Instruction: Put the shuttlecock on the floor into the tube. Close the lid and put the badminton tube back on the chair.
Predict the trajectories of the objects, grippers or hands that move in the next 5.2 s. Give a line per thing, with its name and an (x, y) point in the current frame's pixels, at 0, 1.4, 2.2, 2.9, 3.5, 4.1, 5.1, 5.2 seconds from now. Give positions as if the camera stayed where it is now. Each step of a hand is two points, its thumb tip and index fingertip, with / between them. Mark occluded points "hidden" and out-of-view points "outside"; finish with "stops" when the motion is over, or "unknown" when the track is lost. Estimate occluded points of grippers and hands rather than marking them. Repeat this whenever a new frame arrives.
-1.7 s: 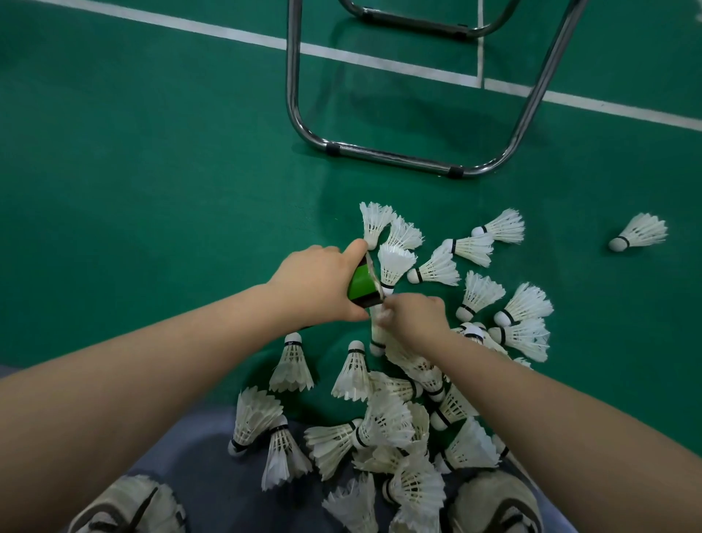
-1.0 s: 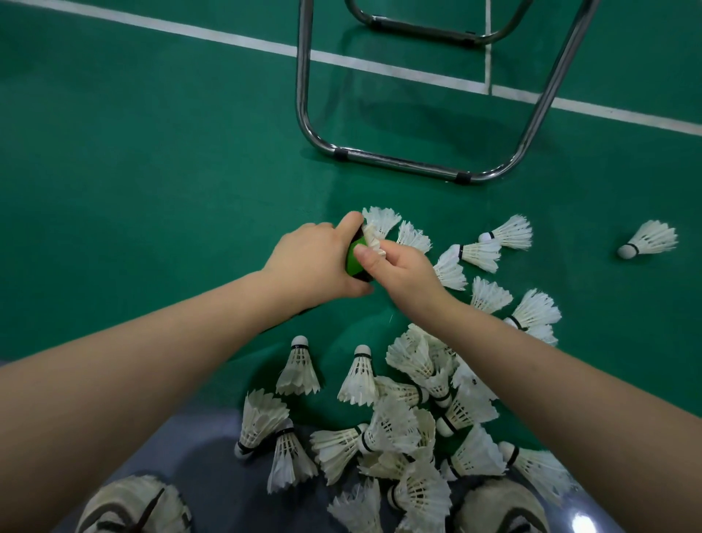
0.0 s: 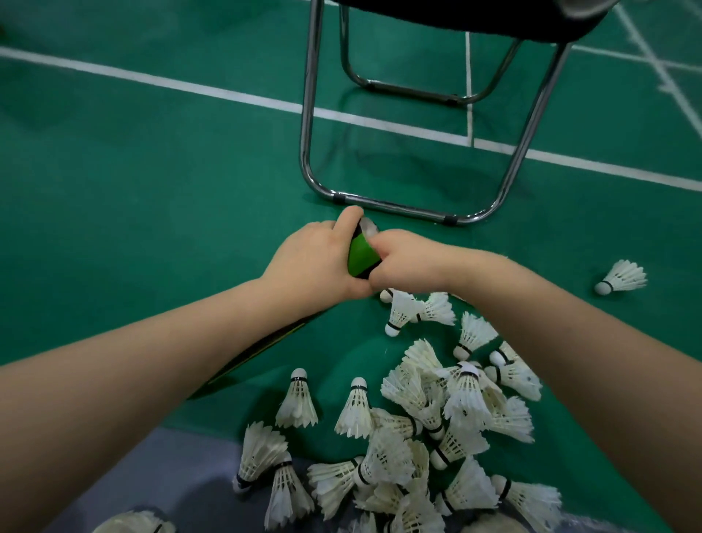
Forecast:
black and green shuttlecock tube: (287, 313) (336, 129) (340, 114) (334, 131) (316, 179) (303, 165) (316, 169) (316, 170)
white plastic tube lid: hidden outside outside outside (312, 26) (297, 38) (307, 40) (307, 41)
left hand: (378, 276)/(362, 212) (364, 2)/outside (381, 47)/outside (374, 73)/(333, 13) (353, 117)/(308, 57) (326, 45)/(313, 40) (288, 32)/(314, 20) (290, 30)/(313, 16)
right hand: (370, 282)/(370, 258) outside outside outside outside/(322, 9) (332, 17)/(321, 37) (327, 26)/(318, 52) (328, 27)/(316, 52)

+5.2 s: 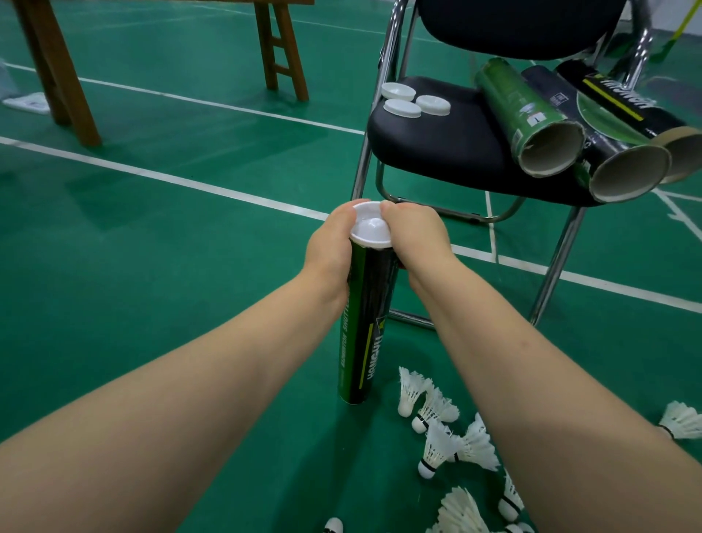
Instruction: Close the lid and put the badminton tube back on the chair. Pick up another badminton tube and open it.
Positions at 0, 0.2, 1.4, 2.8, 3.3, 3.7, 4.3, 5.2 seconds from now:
black and green shuttlecock tube: (365, 316) (365, 317) (361, 327) (656, 283) outside (607, 45) (514, 92) (580, 108)
white plastic tube lid: (372, 224) (369, 224) (367, 228) (597, 284) outside (551, 165) (494, 159) (521, 154)
green shuttlecock tube with silver lettering: (524, 113) (524, 113) (524, 113) (524, 113) (524, 113) (524, 113) (524, 113) outside
left hand: (357, 211)/(379, 206) (357, 213)/(374, 202) (353, 209)/(370, 217) (696, 318)/(505, 117) outside (593, 172)/(545, 79) (512, 156)/(492, 102) (606, 62)/outside
right hand: (384, 203)/(372, 217) (381, 204)/(369, 218) (364, 213)/(359, 224) (485, 368)/(490, 185) (610, 181)/outside (525, 187)/(537, 97) (495, 191)/(517, 100) (604, 55)/outside

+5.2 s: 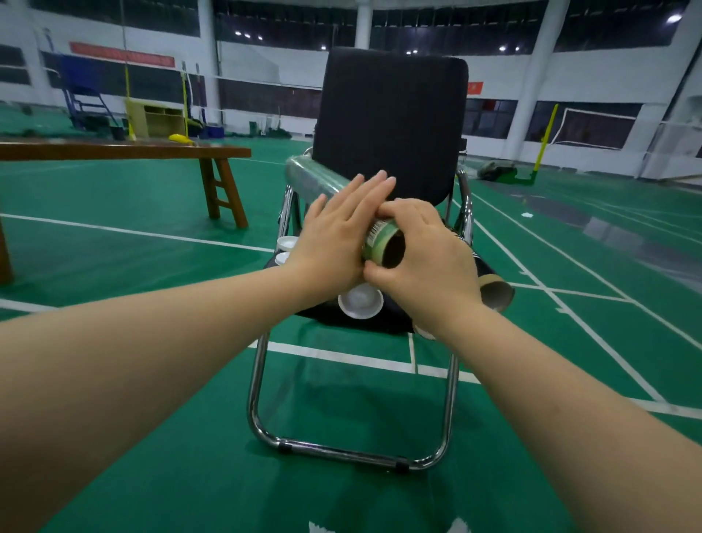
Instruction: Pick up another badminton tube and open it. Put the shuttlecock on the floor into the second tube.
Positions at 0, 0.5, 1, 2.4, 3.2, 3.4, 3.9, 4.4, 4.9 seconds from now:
green shuttlecock tube with silver lettering: (340, 201) (190, 371) outside outside outside outside outside outside outside
white feather shuttlecock: outside outside hidden (293, 514) hidden hidden hidden hidden hidden
white feather shuttlecock: outside outside outside outside outside outside (329, 504) hidden hidden
left hand: (383, 252)/(390, 172) (311, 469)/(343, 329) outside/(273, 493) outside/(279, 472) outside/(311, 491) outside/(311, 486) outside/(305, 482) outside/(322, 506) outside/(310, 509)
right hand: (363, 258)/(372, 208) (297, 491)/(307, 377) outside/(257, 514) outside outside/(362, 518) outside (337, 509)/(331, 528) outside outside

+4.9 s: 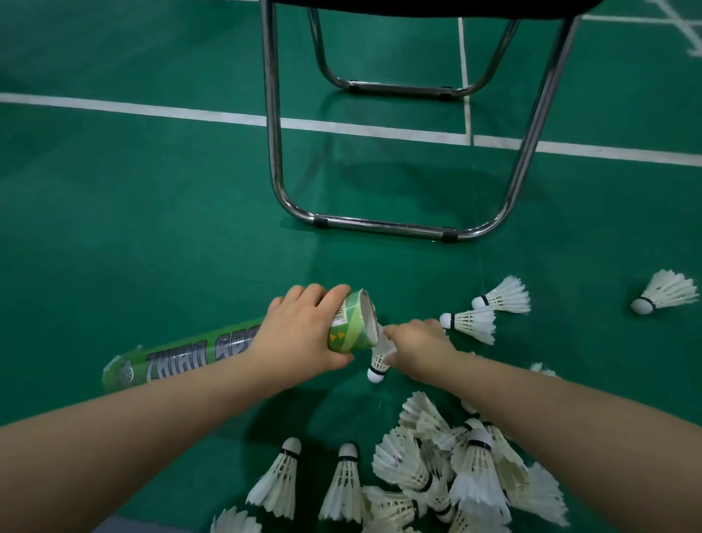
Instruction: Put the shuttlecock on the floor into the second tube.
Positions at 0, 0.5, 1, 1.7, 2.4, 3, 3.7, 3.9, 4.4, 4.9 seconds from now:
green shuttlecock tube with silver lettering: (244, 345) (242, 337) (268, 346) (310, 341) (299, 332) (297, 333) (308, 352) (308, 350) (311, 339) (334, 334)
white feather shuttlecock: (382, 355) (370, 289) hidden hidden hidden hidden hidden hidden hidden hidden
white feather shuttlecock: (428, 360) (428, 360) (428, 360) (428, 360) (450, 288) (411, 285) hidden hidden hidden hidden
white feather shuttlecock: (471, 323) (471, 323) (471, 323) (471, 323) (471, 323) (471, 323) (471, 323) (471, 323) (487, 295) (467, 301)
left hand: (358, 347)/(352, 276) (352, 331)/(341, 265) (388, 349)/(380, 276) (423, 343)/(415, 280) (410, 329)/(399, 263) (405, 331)/(395, 265) (428, 365)/(420, 290) (426, 363)/(417, 288) (425, 345)/(413, 278) (451, 342)/(438, 270)
right hand: (385, 347)/(386, 342) (370, 297)/(378, 320) (374, 362)/(359, 347) (490, 326)/(484, 310) (463, 287)/(470, 282) (399, 292)/(391, 300) (429, 300)/(427, 327) (498, 305)/(493, 317) (496, 283)/(486, 287) (463, 317)/(457, 300)

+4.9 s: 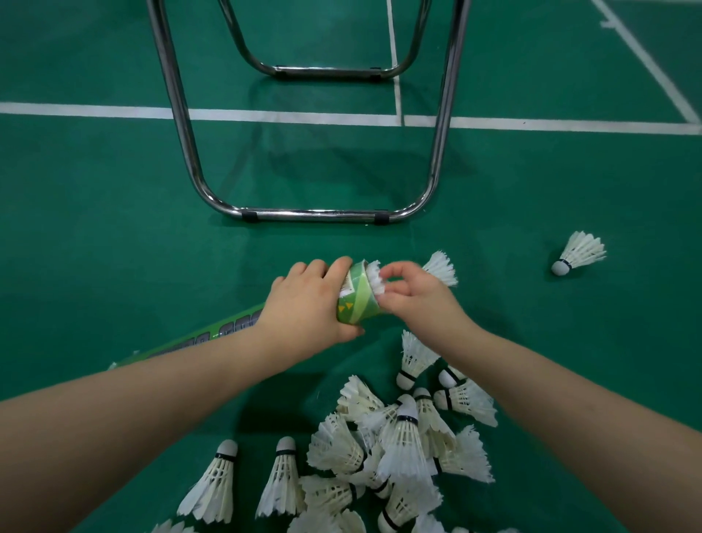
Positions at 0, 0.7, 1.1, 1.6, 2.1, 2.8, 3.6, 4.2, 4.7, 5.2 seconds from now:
green shuttlecock tube with silver lettering: (247, 329) (301, 319) (306, 314) (312, 319) (365, 328) (412, 315) (398, 293) (387, 302) (309, 341) (251, 378)
white feather shuttlecock: (439, 269) (439, 269) (444, 258) (458, 278) hidden hidden hidden hidden hidden hidden
white feather shuttlecock: (579, 253) (579, 253) (579, 253) (579, 253) (579, 253) (579, 253) (560, 269) (443, 314) stops
white feather shuttlecock: (452, 376) (452, 376) (452, 376) (452, 376) (452, 376) (452, 376) (452, 376) (452, 376) (460, 368) (467, 300)
left hand: (368, 323)/(352, 252) (417, 314)/(407, 249) (416, 312)/(405, 251) (422, 315)/(409, 247) (482, 332)/(473, 264) (538, 329)/(539, 260) (513, 294)/(507, 225) (496, 297)/(478, 225) (433, 325)/(414, 248) (395, 345)/(373, 262)
right hand: (375, 297)/(367, 280) (452, 258)/(447, 265) (457, 248)/(449, 246) (463, 267)/(467, 261) (507, 340)/(467, 329) (599, 287)/(595, 293) (584, 258)/(578, 242) (502, 283)/(486, 270) (473, 356)/(473, 344) (502, 295)/(521, 296)

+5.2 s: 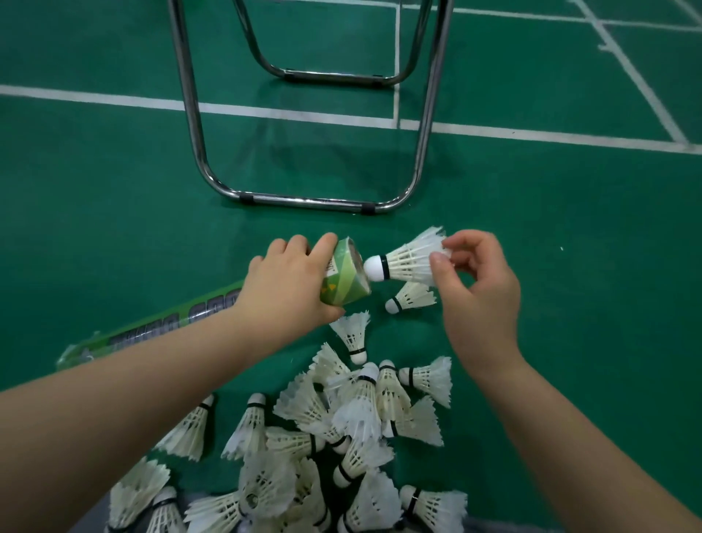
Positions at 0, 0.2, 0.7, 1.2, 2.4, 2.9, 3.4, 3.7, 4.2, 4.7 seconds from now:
green shuttlecock tube with silver lettering: (217, 314) (218, 321) (219, 316) (179, 323) (221, 328) (213, 347) (209, 371) (208, 386) (187, 399) (189, 399)
white feather shuttlecock: (408, 260) (372, 264) hidden hidden hidden hidden hidden hidden hidden hidden
white feather shuttlecock: (361, 403) (361, 403) (361, 403) (361, 403) (361, 403) (361, 403) (361, 403) (361, 403) (394, 370) (394, 344)
left hand: (348, 301)/(334, 227) (352, 310)/(339, 231) (344, 311)/(345, 234) (308, 313)/(303, 254) (345, 320)/(335, 257) (338, 334)/(332, 271) (344, 361)/(340, 294) (349, 376)/(345, 306) (338, 385)/(332, 312) (336, 391)/(333, 319)
right hand: (432, 253)/(441, 247) (391, 267)/(393, 259) (322, 333)/(310, 324) (333, 329)/(336, 302) (329, 333)/(314, 326) (330, 371)/(339, 319) (336, 433)/(374, 345) (351, 411)/(369, 357) (423, 356)/(418, 346) (422, 338)/(412, 334)

